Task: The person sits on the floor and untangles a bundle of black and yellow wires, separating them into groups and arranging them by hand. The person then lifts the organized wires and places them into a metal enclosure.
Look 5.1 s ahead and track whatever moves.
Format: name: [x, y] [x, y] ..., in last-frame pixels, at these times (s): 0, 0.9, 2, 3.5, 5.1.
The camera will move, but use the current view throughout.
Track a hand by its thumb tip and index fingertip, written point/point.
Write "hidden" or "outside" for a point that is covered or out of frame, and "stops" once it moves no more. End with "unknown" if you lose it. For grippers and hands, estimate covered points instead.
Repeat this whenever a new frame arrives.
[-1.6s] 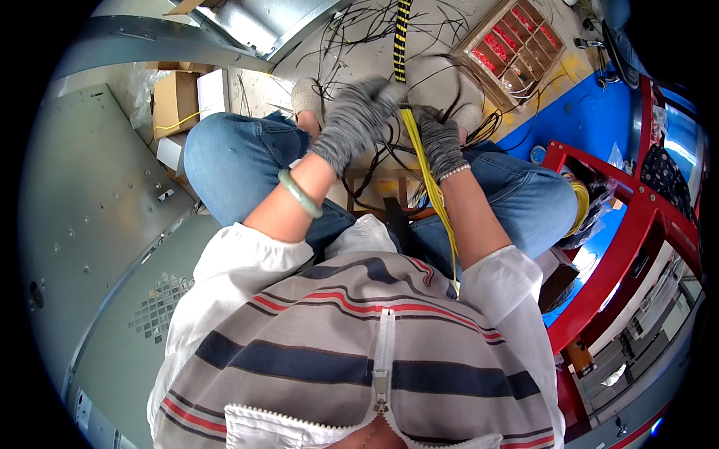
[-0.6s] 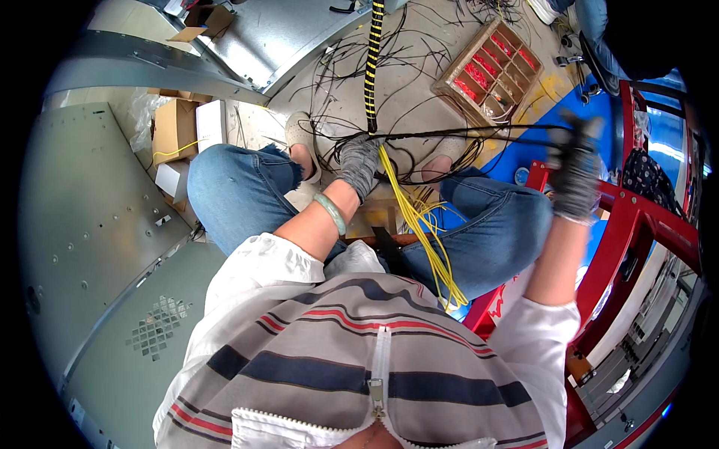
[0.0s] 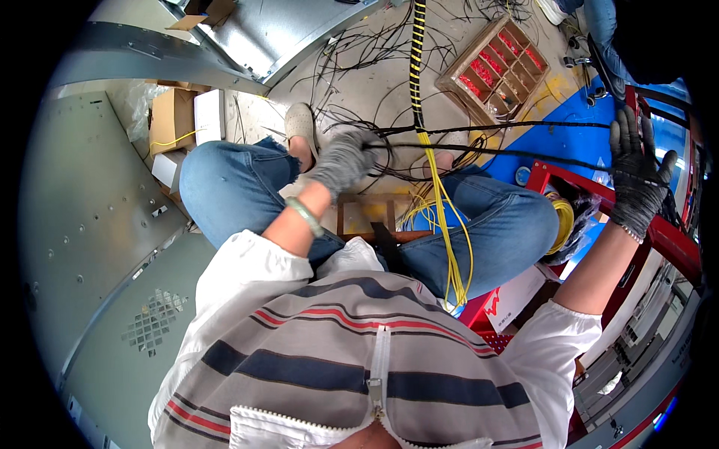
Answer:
black and yellow wire bundle: [421, 135] [411, 149] [398, 138] [402, 138] [410, 146]
black spiral wrap strip: [522, 153] [592, 114] [442, 99] [442, 99] [380, 126]
left hand: [377, 147]/[376, 138] [599, 142]/[589, 118] [388, 137]/[390, 130] [375, 149]/[378, 142] [368, 130]/[368, 121]
right hand: [672, 151]/[637, 117] [522, 66]/[501, 36] [418, 141]/[412, 133] [407, 143]/[399, 141] [421, 153]/[414, 145]

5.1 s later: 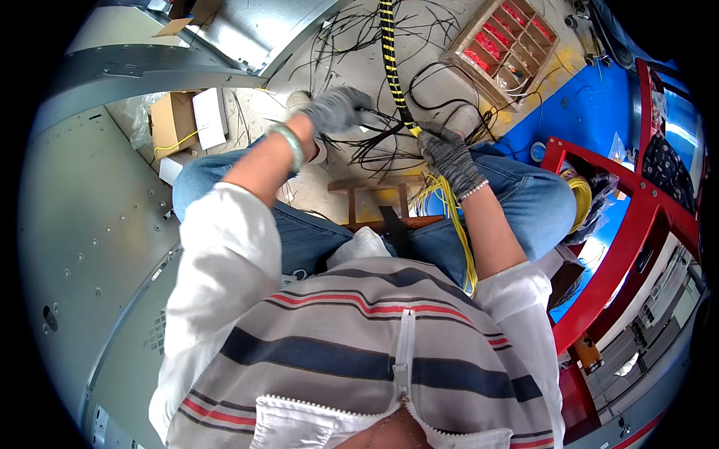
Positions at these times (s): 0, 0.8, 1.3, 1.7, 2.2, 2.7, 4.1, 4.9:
black and yellow wire bundle: [413, 129] [432, 116] [413, 125] [420, 126] [418, 126] [420, 133] [424, 119] [420, 122]
black spiral wrap strip: [376, 113] [209, 126] [245, 115] [321, 101] stops
left hand: [368, 116]/[367, 106] [53, 216]/[48, 215] [378, 116]/[387, 109] [404, 128]/[408, 120] [409, 124]/[409, 113] [406, 119]/[410, 111] [411, 144]/[412, 128] [407, 118]/[408, 111]
right hand: [425, 136]/[418, 127] [436, 123]/[434, 108] [420, 130]/[410, 123] [423, 135]/[416, 125] [427, 135]/[424, 114] [426, 144]/[423, 123] [426, 123]/[423, 119] [413, 129]/[417, 124]

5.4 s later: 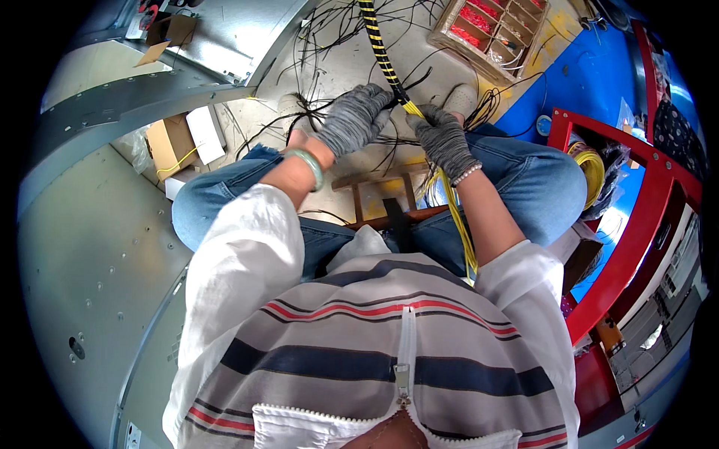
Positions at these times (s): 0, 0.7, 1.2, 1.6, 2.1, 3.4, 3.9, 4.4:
black and yellow wire bundle: [409, 107] [406, 111] [402, 120] [402, 122] [406, 125] [396, 115] [382, 117] [360, 106]
black spiral wrap strip: [281, 117] [281, 117] [281, 117] [281, 117] [281, 117] [388, 91] [440, 99] [518, 72]
left hand: [386, 110]/[388, 98] [386, 117]/[387, 105] [380, 125]/[383, 111] [378, 131]/[385, 113] [390, 127]/[388, 117] [379, 120]/[378, 110] [362, 119]/[365, 108] [348, 109]/[346, 101]
right hand: [406, 122]/[408, 118] [410, 118]/[408, 121] [387, 133]/[383, 126] [388, 130]/[388, 119] [396, 152]/[402, 149] [432, 114]/[424, 106] [429, 126]/[428, 122] [617, 70]/[608, 67]

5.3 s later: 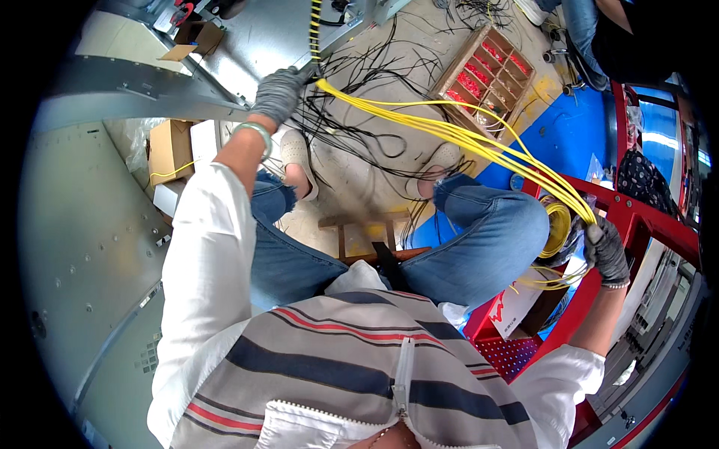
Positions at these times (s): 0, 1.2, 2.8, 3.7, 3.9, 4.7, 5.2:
black and yellow wire bundle: [321, 83] [384, 151] [367, 115] [385, 132] [385, 143] stops
black spiral wrap strip: hidden hidden [396, 183] [448, 153] [440, 150] [440, 150] [397, 172]
left hand: [299, 88]/[304, 79] [365, 165]/[369, 155] [354, 136]/[349, 142] [367, 153]/[365, 147] [369, 165]/[367, 159] [380, 171]/[373, 176] [373, 167]/[367, 166]
right hand: [589, 228]/[576, 227] [397, 159]/[395, 149] [445, 249]/[439, 242] [416, 185]/[412, 166] [350, 193]/[353, 172] [364, 199]/[369, 192] [391, 189]/[388, 178]

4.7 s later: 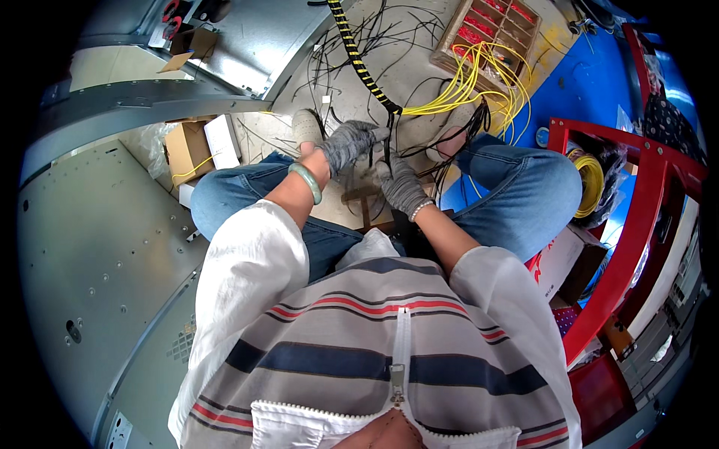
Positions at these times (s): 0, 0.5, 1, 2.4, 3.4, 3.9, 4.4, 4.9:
black and yellow wire bundle: [399, 111] [395, 107] [361, 87] [406, 107] [338, 74] [364, 85] [372, 78] [345, 47]
black spiral wrap strip: [466, 129] [407, 134] [519, 155] [447, 137] [545, 190] [444, 111] [444, 111] [420, 94]
left hand: [388, 135]/[384, 142] [381, 132]/[377, 132] [350, 111]/[344, 111] [396, 147]/[392, 149] [329, 102]/[320, 103] [349, 114]/[344, 111] [368, 106]/[369, 108] [349, 72]/[353, 79]
right hand: [378, 167]/[383, 159] [399, 151]/[397, 141] [690, 256]/[688, 225] [376, 169]/[382, 160] unknown

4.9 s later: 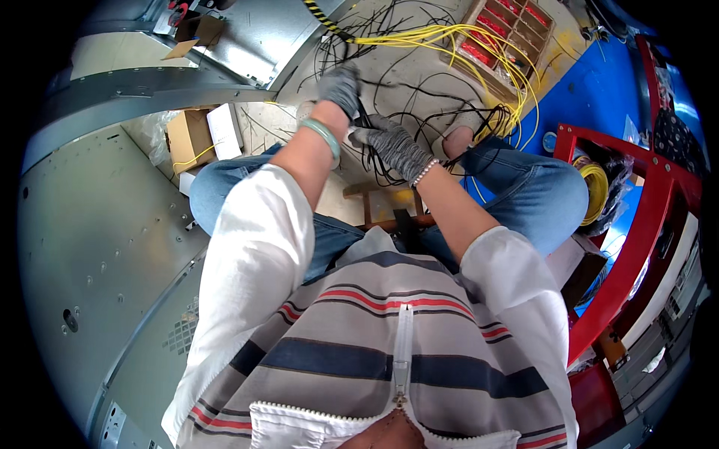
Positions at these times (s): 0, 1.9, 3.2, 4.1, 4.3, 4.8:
black and yellow wire bundle: [351, 40] [372, 75] [406, 88] [405, 86] [363, 70] [347, 70]
black spiral wrap strip: [427, 92] [446, 137] [446, 137] [412, 129] [471, 119] [529, 144]
left hand: [354, 66]/[358, 73] [356, 111]/[353, 108] [376, 135]/[387, 124] [388, 131]/[382, 130] [358, 110]/[354, 111] [334, 107]/[323, 109]
right hand: [360, 130]/[355, 130] [560, 142]/[561, 111] [379, 159]/[374, 164] [406, 145]/[406, 136] [600, 163]/[593, 142] unknown

